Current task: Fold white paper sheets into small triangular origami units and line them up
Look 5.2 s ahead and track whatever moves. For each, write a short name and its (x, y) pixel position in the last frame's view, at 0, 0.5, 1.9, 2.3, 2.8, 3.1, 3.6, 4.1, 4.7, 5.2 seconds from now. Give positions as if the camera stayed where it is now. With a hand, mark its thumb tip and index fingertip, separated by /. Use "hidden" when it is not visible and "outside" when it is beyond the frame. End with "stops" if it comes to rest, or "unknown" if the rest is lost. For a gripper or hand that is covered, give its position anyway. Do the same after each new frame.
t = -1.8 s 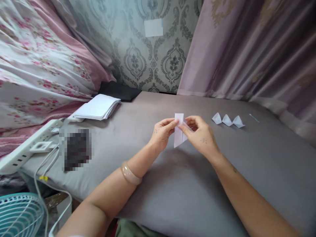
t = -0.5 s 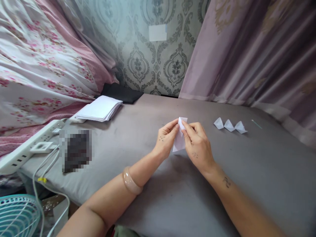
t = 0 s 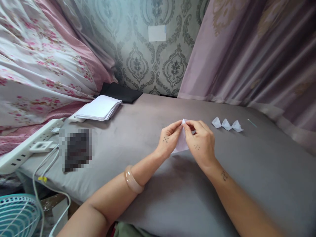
left hand: (185, 127)/(187, 121) (186, 127)/(188, 122) (180, 119)/(181, 121) (181, 120)/(180, 122) (184, 123)/(181, 124) (182, 124)/(180, 125) (182, 123)/(179, 125) (182, 124)/(181, 124) (183, 124)/(183, 123) (184, 125)/(182, 126)
right hand: (186, 124)/(184, 124) (188, 124)/(185, 123) (181, 126)/(185, 130) (180, 128)/(181, 125) (182, 126)/(182, 123) (181, 127)/(180, 123) (182, 128)/(179, 121) (185, 130)/(178, 120) (188, 129)/(179, 121) (183, 127)/(181, 128)

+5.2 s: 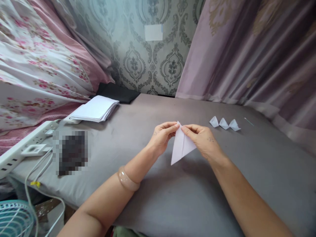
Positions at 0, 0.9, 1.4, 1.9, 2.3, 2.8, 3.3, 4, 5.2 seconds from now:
folded white paper: (182, 144) (183, 150) (179, 150) (185, 147) (193, 146) (191, 145) (179, 130) (179, 143) (179, 144)
left hand: (181, 125)/(179, 125) (180, 128)/(178, 132) (179, 131)/(176, 134) (181, 129)/(181, 132) (191, 142)/(189, 138) (187, 146)/(189, 141) (176, 137)/(178, 136) (170, 140)/(176, 137) (167, 143)/(172, 145)
right hand: (181, 127)/(178, 128) (178, 132)/(178, 135) (176, 135)/(176, 137) (185, 134)/(183, 134) (195, 133)/(194, 134) (193, 133)/(191, 133) (179, 138)/(187, 130) (186, 147)/(181, 137) (196, 153)/(185, 148)

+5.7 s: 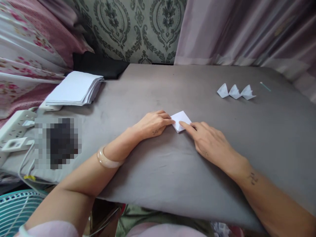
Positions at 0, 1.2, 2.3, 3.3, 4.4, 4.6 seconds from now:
left hand: (167, 123)/(175, 124) (174, 121)/(175, 124) (182, 133)/(178, 126) (181, 132)/(181, 126) (180, 133)/(179, 124) (181, 133)/(179, 117)
right hand: (199, 135)/(182, 125) (196, 137)/(181, 128) (196, 135)/(180, 126) (189, 127)/(178, 121) (191, 120)/(184, 113) (196, 119)/(192, 118)

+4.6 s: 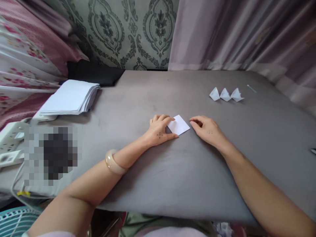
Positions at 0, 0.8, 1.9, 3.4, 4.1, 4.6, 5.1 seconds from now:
folded white paper: (179, 125) (182, 113) (174, 122) (173, 124) stops
left hand: (179, 137)/(176, 122) (177, 120)/(173, 113) (172, 130)/(176, 130) (163, 123)/(164, 124) (165, 120)/(164, 124) (165, 121)/(163, 124) (168, 121)/(174, 120)
right hand: (192, 123)/(188, 121) (184, 122)/(184, 121) (186, 128)/(178, 127) (184, 124)/(181, 125) (182, 121)/(183, 125) (182, 122)/(184, 126) (187, 119)/(184, 126)

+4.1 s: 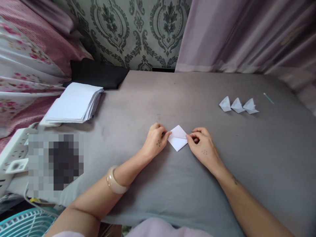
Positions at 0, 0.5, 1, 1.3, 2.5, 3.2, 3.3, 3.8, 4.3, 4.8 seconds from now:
left hand: (170, 132)/(168, 136) (169, 133)/(166, 136) (172, 134)/(179, 132) (171, 135)/(180, 132) (165, 130)/(168, 128) (166, 133)/(164, 135) (166, 134)/(163, 133) (171, 139)/(174, 138) (170, 146)/(175, 142) (170, 135)/(169, 133)
right hand: (187, 136)/(188, 139) (187, 136)/(189, 139) (193, 133)/(189, 140) (189, 136)/(191, 142) (182, 142)/(176, 135) (178, 145)/(176, 134) (179, 145)/(176, 134) (179, 144)/(175, 133) (180, 135)/(174, 130) (179, 136)/(176, 125)

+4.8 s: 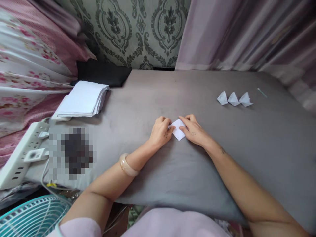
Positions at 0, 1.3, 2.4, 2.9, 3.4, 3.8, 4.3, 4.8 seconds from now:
folded white paper: (178, 129) (180, 120) (176, 122) stops
left hand: (173, 126)/(172, 124) (171, 121)/(173, 121) (169, 123)/(168, 126) (168, 123)/(166, 126) (169, 122)/(166, 126) (169, 122)/(165, 125) (169, 122)/(165, 125) (170, 123)/(177, 123)
right hand: (181, 127)/(178, 117) (190, 121)/(185, 113) (183, 123)/(183, 127) (182, 123)/(185, 127) (182, 123)/(185, 127) (182, 122)/(185, 128) (182, 122)/(185, 128) (186, 123)/(189, 129)

